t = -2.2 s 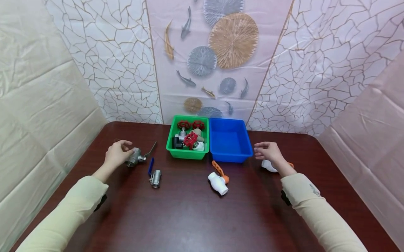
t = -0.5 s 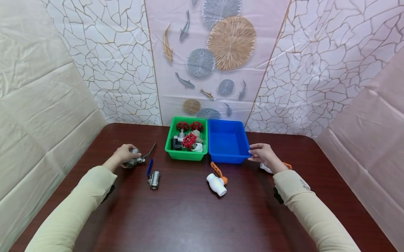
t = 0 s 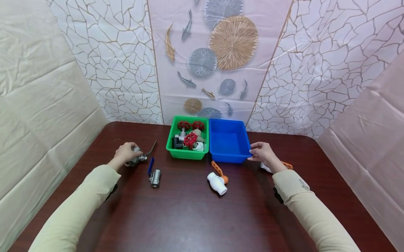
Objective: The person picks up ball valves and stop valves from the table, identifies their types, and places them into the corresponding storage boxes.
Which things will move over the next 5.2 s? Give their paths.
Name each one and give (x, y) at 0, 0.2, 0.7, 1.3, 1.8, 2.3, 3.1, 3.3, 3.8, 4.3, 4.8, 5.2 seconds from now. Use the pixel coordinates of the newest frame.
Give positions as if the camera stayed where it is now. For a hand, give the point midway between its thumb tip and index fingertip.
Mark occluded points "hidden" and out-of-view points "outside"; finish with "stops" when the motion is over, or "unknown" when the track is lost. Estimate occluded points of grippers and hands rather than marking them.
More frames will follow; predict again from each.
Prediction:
large steel ball valve with grey lever: (135, 157) (136, 157) (136, 151) (144, 141) (157, 136) (174, 134) (202, 130) (206, 130) (213, 130) (221, 132) (226, 136) (228, 138)
left hand: (145, 150) (145, 150) (146, 143) (154, 134) (165, 129) (181, 126) (209, 124) (213, 124) (220, 124) (227, 125) (231, 132) (231, 132)

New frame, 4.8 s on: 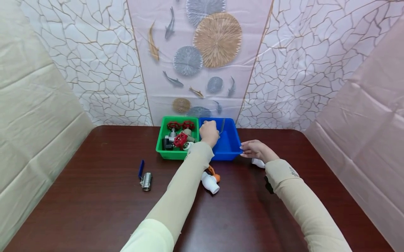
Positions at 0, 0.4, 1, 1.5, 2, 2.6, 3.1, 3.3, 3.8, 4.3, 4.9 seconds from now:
left hand: (220, 130) (221, 131) (221, 134) (220, 135) (221, 135) (221, 133) (218, 130) (216, 130) (207, 128) (195, 134) (187, 145)

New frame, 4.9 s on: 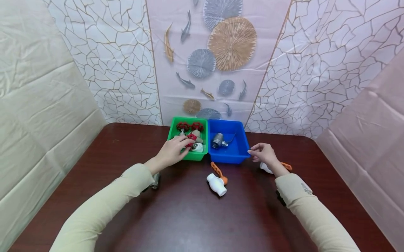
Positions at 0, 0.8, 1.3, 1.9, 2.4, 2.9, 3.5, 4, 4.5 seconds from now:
white plastic ball valve with orange lever: (217, 183) (217, 183) (217, 183) (216, 183) (216, 181) (216, 181) (223, 178) (225, 178) (230, 161)
left hand: (197, 146) (202, 159) (210, 160) (213, 159) unknown
right hand: (253, 150) (239, 155) (224, 173) (215, 179) (215, 180) (215, 180) (221, 177) (223, 176) (227, 161)

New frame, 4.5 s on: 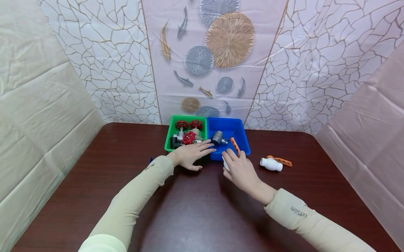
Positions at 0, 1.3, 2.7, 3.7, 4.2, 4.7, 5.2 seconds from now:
white plastic ball valve with orange lever: (229, 160) (228, 130) (229, 138) (228, 136) (228, 137) stops
right hand: (226, 159) (227, 129) (232, 130) (228, 136) stops

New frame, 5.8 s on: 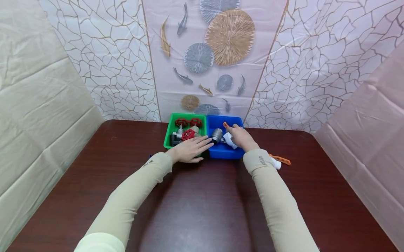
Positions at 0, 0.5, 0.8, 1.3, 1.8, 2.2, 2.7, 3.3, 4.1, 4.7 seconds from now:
left hand: (212, 151) (213, 152) (212, 152) (207, 158) (198, 164) (184, 162) (175, 168) (170, 171) (166, 176) (165, 178)
right hand: (231, 133) (234, 130) (234, 130) (236, 131) (240, 133) (248, 135) (250, 139) (253, 140) (247, 143) (249, 143)

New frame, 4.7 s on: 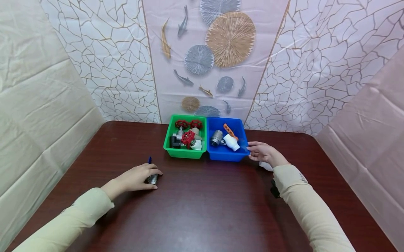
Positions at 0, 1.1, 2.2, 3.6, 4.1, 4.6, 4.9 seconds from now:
small steel ball valve with blue lever: (153, 178) (167, 178) (215, 163) hidden hidden hidden hidden
left hand: (165, 180) (177, 182) (223, 167) (239, 147) (239, 147) (234, 147) (234, 149)

